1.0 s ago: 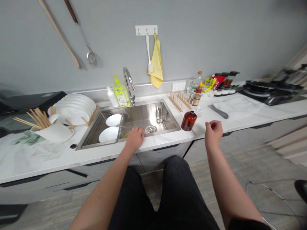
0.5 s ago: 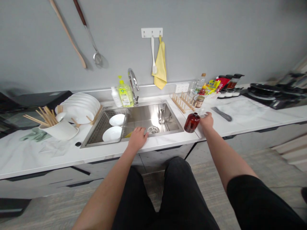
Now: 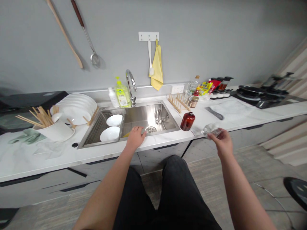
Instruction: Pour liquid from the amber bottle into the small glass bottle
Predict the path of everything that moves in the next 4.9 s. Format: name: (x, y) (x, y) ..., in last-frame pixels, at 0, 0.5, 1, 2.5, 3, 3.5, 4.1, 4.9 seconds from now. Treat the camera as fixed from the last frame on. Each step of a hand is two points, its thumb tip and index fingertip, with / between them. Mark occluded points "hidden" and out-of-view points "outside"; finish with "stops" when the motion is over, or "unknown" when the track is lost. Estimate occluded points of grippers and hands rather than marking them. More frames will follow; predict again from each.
small clear glass bottle: (213, 132) (163, 137) (145, 129) (142, 132) stops
white pump cap: (207, 130) (163, 129) (143, 123) (140, 127) (141, 127) (140, 127) (140, 126) (138, 120)
left hand: (145, 132)/(145, 129) (142, 130)/(142, 130) (142, 130)/(142, 125) (143, 133)/(139, 127) (143, 133)/(139, 127) (143, 133)/(140, 127) (142, 131)/(141, 125) (141, 123)/(139, 121)
right hand: (207, 133)/(215, 130) (161, 141)/(165, 131) (142, 134)/(145, 126) (140, 139)/(142, 129) stops

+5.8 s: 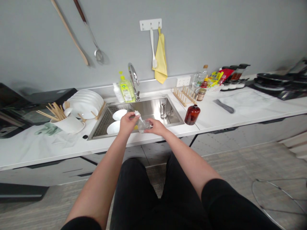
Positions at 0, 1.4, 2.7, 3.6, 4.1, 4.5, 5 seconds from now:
white pump cap: (137, 114) (139, 114) (70, 149) (75, 149) stops
left hand: (139, 115)/(137, 114) (140, 116)/(140, 111) (76, 147)/(70, 147) (81, 145)/(71, 146) (78, 145)/(74, 146) unknown

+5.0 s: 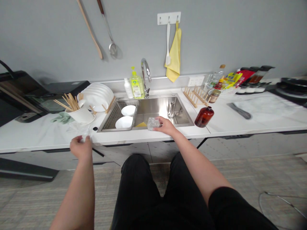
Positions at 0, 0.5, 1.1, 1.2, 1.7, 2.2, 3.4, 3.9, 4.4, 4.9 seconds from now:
small clear glass bottle: (153, 123) (154, 124) (154, 123) (151, 121) (151, 120) (152, 121) (147, 101) (149, 105) stops
amber bottle: (204, 117) (204, 117) (204, 117) (204, 117) (204, 117) (204, 117) (161, 104) (161, 107) stops
left hand: (88, 137)/(83, 139) (132, 132)/(129, 124) (155, 129)/(151, 120) (154, 128)/(150, 119) (153, 127)/(149, 119) (154, 127)/(149, 119) (149, 104)/(145, 96) (150, 109)/(146, 100) stops
right hand: (153, 130)/(154, 121) (153, 130)/(155, 121) (153, 129)/(154, 117) (154, 126)/(156, 115) (203, 126)/(215, 123) (195, 121)/(204, 115) (159, 110)/(159, 101) (160, 113)/(159, 106) (160, 115)/(159, 108) (160, 115)/(158, 108)

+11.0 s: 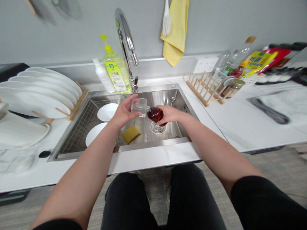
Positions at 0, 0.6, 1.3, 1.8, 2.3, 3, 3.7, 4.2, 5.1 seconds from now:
small clear glass bottle: (139, 107) (139, 107) (139, 107) (139, 107) (139, 105) (139, 104) (139, 105) (139, 105) (138, 97)
left hand: (143, 115)/(138, 95) (143, 115)/(138, 95) (142, 115)/(135, 96) (142, 115)/(135, 97) (142, 114)/(135, 96) (141, 113)/(134, 92) (142, 114)/(134, 92) (142, 115)/(134, 92) (139, 107)/(131, 82)
right hand: (158, 126)/(155, 114) (157, 126)/(155, 114) (158, 126)/(155, 114) (158, 126)/(155, 114) (157, 126)/(156, 114) (155, 126)/(154, 114) (154, 127)/(152, 115) (153, 129)/(150, 115) (150, 124)/(149, 111)

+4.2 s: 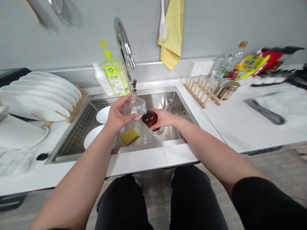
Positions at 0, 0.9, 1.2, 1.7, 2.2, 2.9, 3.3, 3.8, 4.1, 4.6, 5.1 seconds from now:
small clear glass bottle: (137, 107) (135, 100) (136, 95) (140, 90) (143, 87) (147, 82) (149, 80) (151, 77) (152, 76) (153, 76) (150, 78)
amber bottle: (150, 119) (148, 114) (149, 113) (151, 111) (150, 110) (151, 109) stops
left hand: (139, 116)/(132, 94) (136, 109)/(128, 85) (138, 106)/(132, 78) (143, 101)/(138, 72) (145, 98)/(143, 70) (151, 95)/(151, 67) (152, 94)/(154, 66) (153, 92)/(157, 64) (155, 92)/(158, 63) (156, 92)/(160, 65) (153, 93)/(155, 66)
right hand: (151, 130)/(148, 117) (148, 126)/(147, 113) (147, 125)/(146, 109) (147, 122)/(148, 106) (147, 121)/(148, 105) (147, 120)/(149, 103) stops

